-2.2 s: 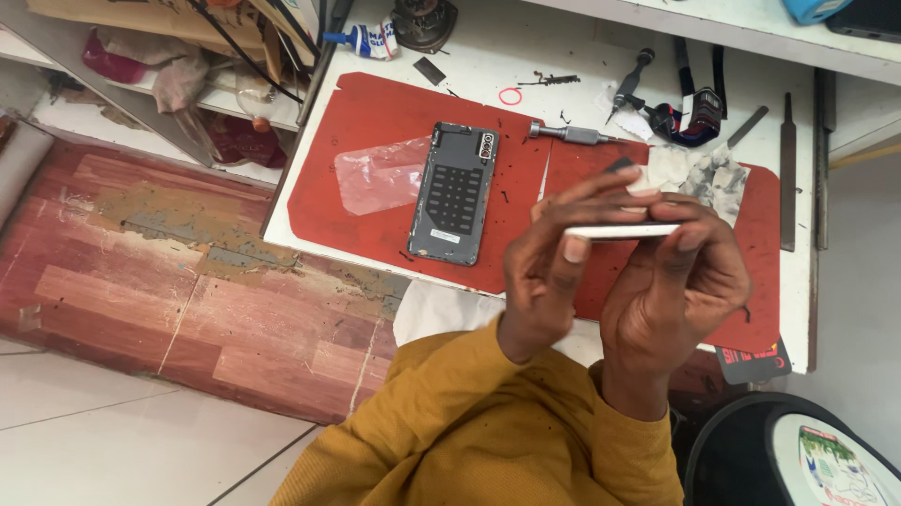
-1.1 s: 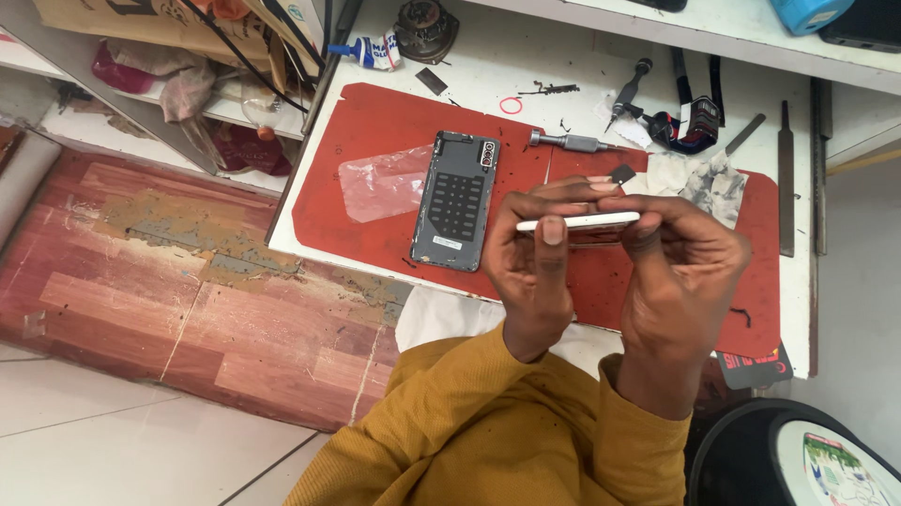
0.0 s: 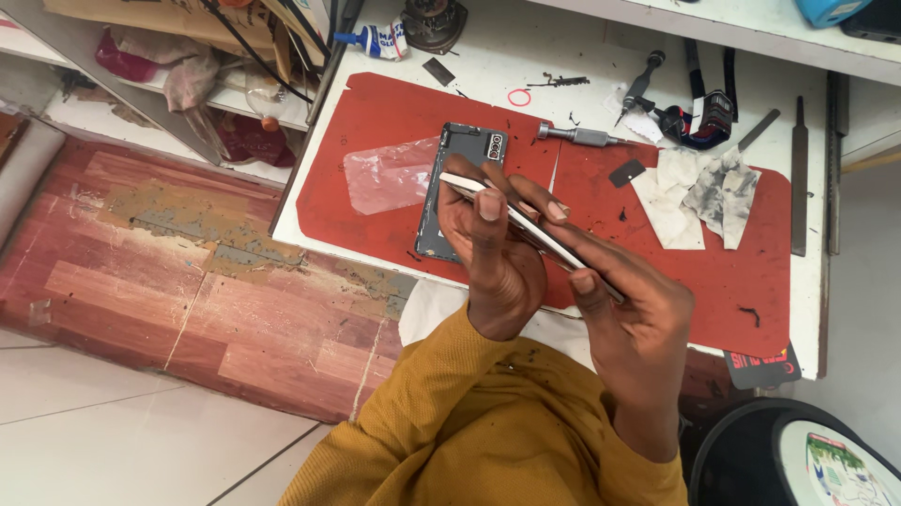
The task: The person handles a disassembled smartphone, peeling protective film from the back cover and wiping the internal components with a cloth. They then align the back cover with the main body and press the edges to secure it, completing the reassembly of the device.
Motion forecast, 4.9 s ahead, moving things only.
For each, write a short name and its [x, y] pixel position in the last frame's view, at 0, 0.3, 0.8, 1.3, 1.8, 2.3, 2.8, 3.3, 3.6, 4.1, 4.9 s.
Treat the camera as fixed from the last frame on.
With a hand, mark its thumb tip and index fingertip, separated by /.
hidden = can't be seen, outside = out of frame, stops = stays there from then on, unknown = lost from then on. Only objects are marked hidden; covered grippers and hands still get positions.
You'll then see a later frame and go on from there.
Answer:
black smartphone body: [535, 235] [528, 242] [501, 224] [535, 231] [535, 202] [531, 204] [529, 215] [606, 209] [651, 239] [639, 243] [675, 249]
white phone frame: [532, 235] [528, 242] [501, 221] [535, 228] [535, 202] [531, 208] [529, 218] [606, 212] [652, 235] [640, 240] [675, 243]
left hand: [493, 193]/[485, 196] [498, 206]/[481, 197] [526, 194]/[462, 185] [516, 175]/[481, 169] [503, 173]/[515, 112] [424, 183]/[500, 138] [428, 190]/[496, 158] [509, 164]/[559, 157] [641, 251]/[650, 198] [575, 226]/[599, 197] [607, 227]/[635, 197]
right hand: [571, 264]/[571, 230] [568, 265]/[574, 241] [580, 271]/[568, 248] [622, 284]/[602, 257] [641, 235]/[616, 235] [601, 261]/[623, 219] [630, 261]/[622, 232] [718, 245]/[702, 224] [725, 256]/[713, 221] [696, 245]/[690, 220] [679, 232]/[689, 219]

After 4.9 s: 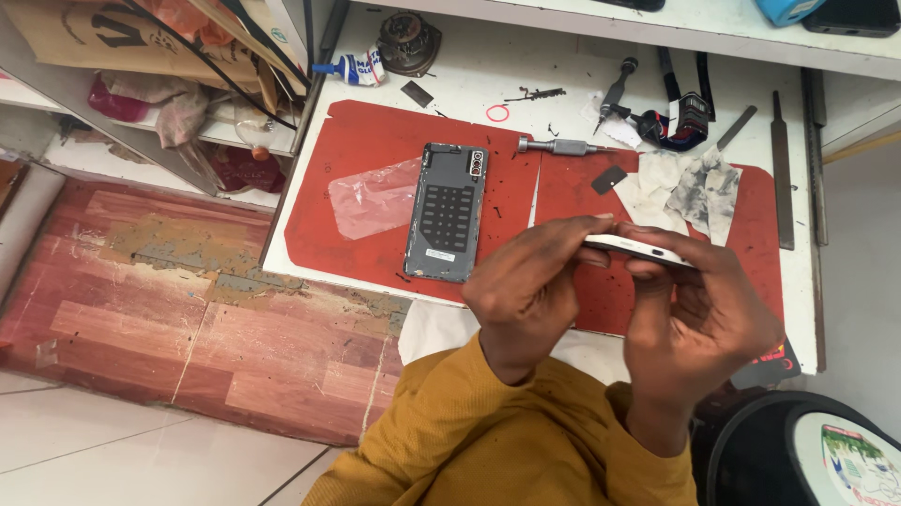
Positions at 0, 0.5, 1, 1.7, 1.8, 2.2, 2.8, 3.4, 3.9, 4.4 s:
black smartphone body: [641, 256] [629, 256] [570, 275] [559, 272] [550, 278] [544, 280] [555, 284] [539, 305] [586, 310] [594, 311]
white phone frame: [641, 250] [629, 243] [570, 268] [559, 266] [550, 272] [544, 274] [555, 280] [541, 302] [586, 307] [593, 309]
left hand: [576, 238]/[595, 208] [547, 265]/[489, 169] [540, 271]/[534, 255] [548, 274]/[543, 256] [545, 273]/[554, 257] [557, 268]/[538, 204] [560, 292]/[538, 262] [576, 263]/[575, 233] [546, 270]/[561, 242] [554, 271]/[590, 228]
right hand: [645, 239]/[652, 226] [709, 259]/[722, 239] [654, 246]/[650, 246] [612, 256]/[613, 248] [610, 258]/[604, 248] [603, 259]/[595, 246] [630, 297]/[606, 265] [593, 287]/[517, 293] [651, 307]/[561, 279] [660, 298]/[556, 279]

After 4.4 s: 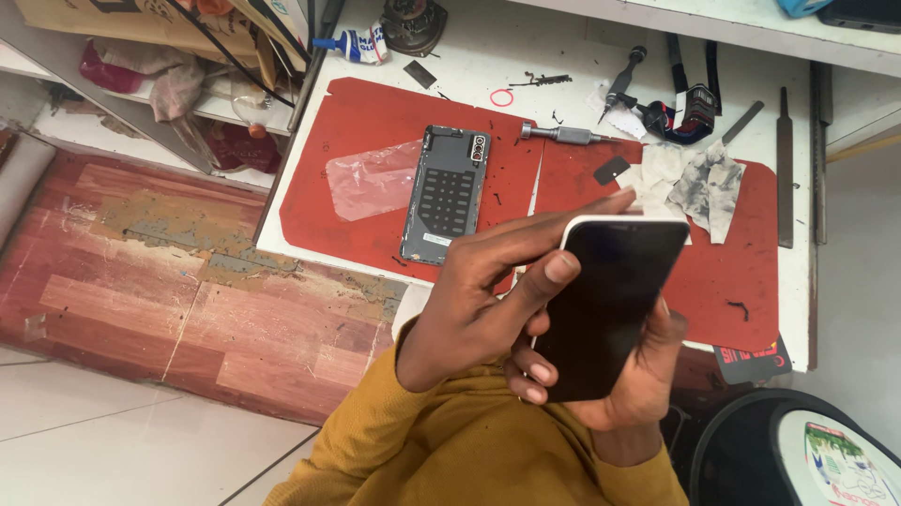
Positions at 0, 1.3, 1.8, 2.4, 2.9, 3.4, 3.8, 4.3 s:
black smartphone body: [605, 306] [582, 262] [608, 237] [582, 281] [593, 276] [589, 288] [580, 284] [553, 306]
white phone frame: [605, 304] [577, 263] [603, 237] [575, 281] [586, 276] [583, 288] [576, 284] [551, 306]
left hand: [570, 263]/[608, 221] [529, 208]/[569, 191] [537, 247]/[534, 166] [559, 315]/[567, 313] [569, 326]/[587, 310] [549, 326]/[557, 194] [528, 338]/[541, 183] [513, 270]/[520, 203]
right hand: [672, 295]/[567, 272] [619, 250]/[572, 245] [644, 229]/[598, 239] [610, 262]/[565, 288] [632, 260]/[577, 273] [652, 258]/[569, 238] [638, 258]/[567, 238] [617, 279]/[515, 281]

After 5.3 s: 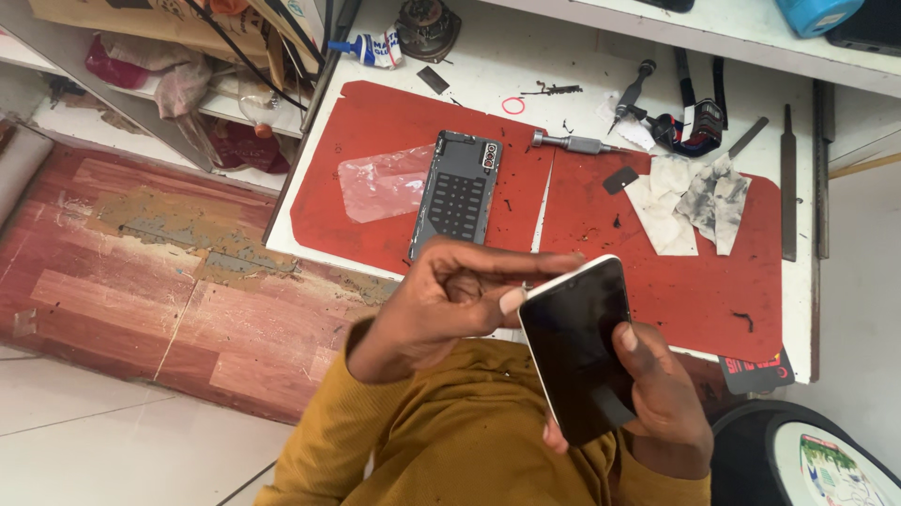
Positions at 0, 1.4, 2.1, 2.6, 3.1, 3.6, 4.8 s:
black smartphone body: [581, 349] [591, 360] [549, 256] [544, 265] [570, 284] [575, 291] [557, 302]
white phone frame: [581, 349] [591, 360] [555, 256] [548, 265] [572, 284] [578, 292] [559, 302]
left hand: [515, 302]/[552, 261] [506, 329]/[530, 302] [590, 269]/[554, 209] [576, 245]/[547, 229] [610, 303]/[558, 263] [612, 333]/[549, 265] [574, 359]/[526, 261]
right hand: [632, 319]/[556, 335] [622, 325]/[581, 371] [704, 273]/[642, 243] [582, 293]/[580, 269] [630, 284]/[614, 300] [649, 302]/[626, 291] [621, 334]/[596, 307]

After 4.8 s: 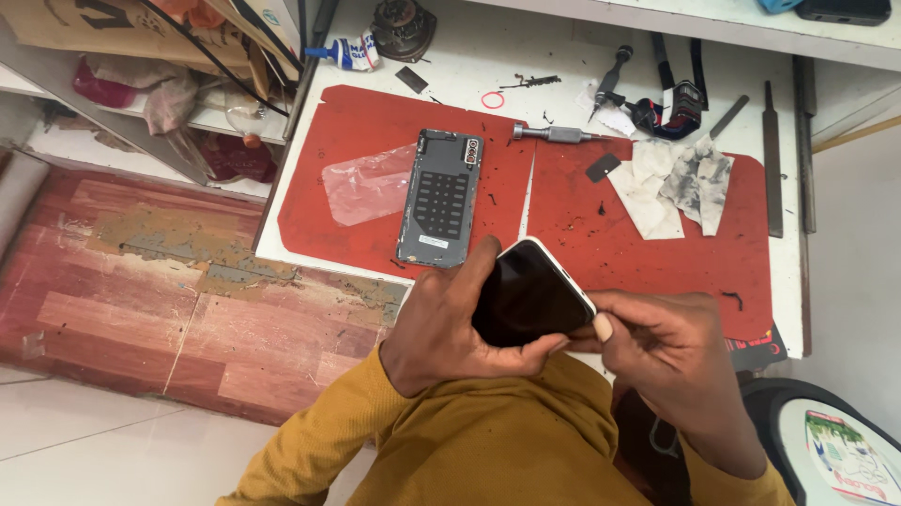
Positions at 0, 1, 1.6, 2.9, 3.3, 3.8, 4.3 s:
black smartphone body: [532, 295] [531, 335] [553, 226] [514, 295] [531, 296] [484, 291] [479, 292]
white phone frame: [535, 295] [532, 334] [557, 223] [517, 297] [561, 285] [560, 292] [611, 235]
left hand: [550, 351]/[500, 256] [540, 392]/[498, 291] [547, 309]/[435, 132] [543, 267]/[509, 202] [603, 377]/[536, 226] [473, 254]/[533, 188] [443, 246]/[539, 163]
right hand: [598, 323]/[572, 297] [587, 328]/[565, 310] [626, 329]/[609, 288] [550, 291]/[557, 237] [575, 271]/[574, 244] [593, 233]/[608, 189] [681, 177]/[686, 161]

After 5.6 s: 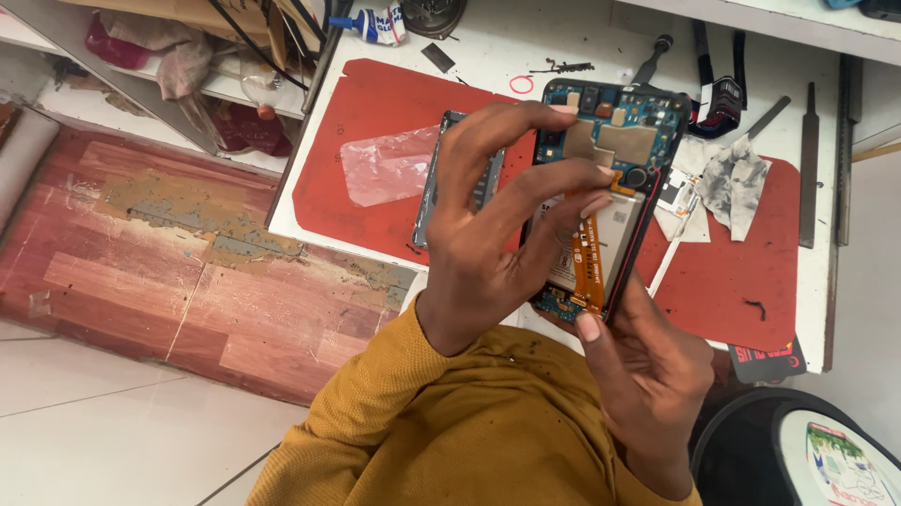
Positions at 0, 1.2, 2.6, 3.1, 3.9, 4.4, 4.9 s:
black smartphone body: [602, 208] [599, 218] [582, 230] [564, 292] [531, 272] [512, 260] [518, 268]
white phone frame: [673, 218] [673, 218] [673, 218] [673, 218] [673, 218] [677, 220] [530, 270]
left hand: [603, 197]/[592, 167] [591, 208]/[554, 98] [594, 215]/[551, 119] [512, 266]/[609, 153] [492, 249]/[520, 242] [502, 199]/[509, 148] [488, 209]/[494, 127]
right hand: [587, 313]/[622, 253] [590, 323]/[625, 265] [587, 329]/[615, 268] [631, 345]/[572, 293] [692, 252]/[687, 257] [706, 243]/[719, 255] [550, 318]/[557, 295]

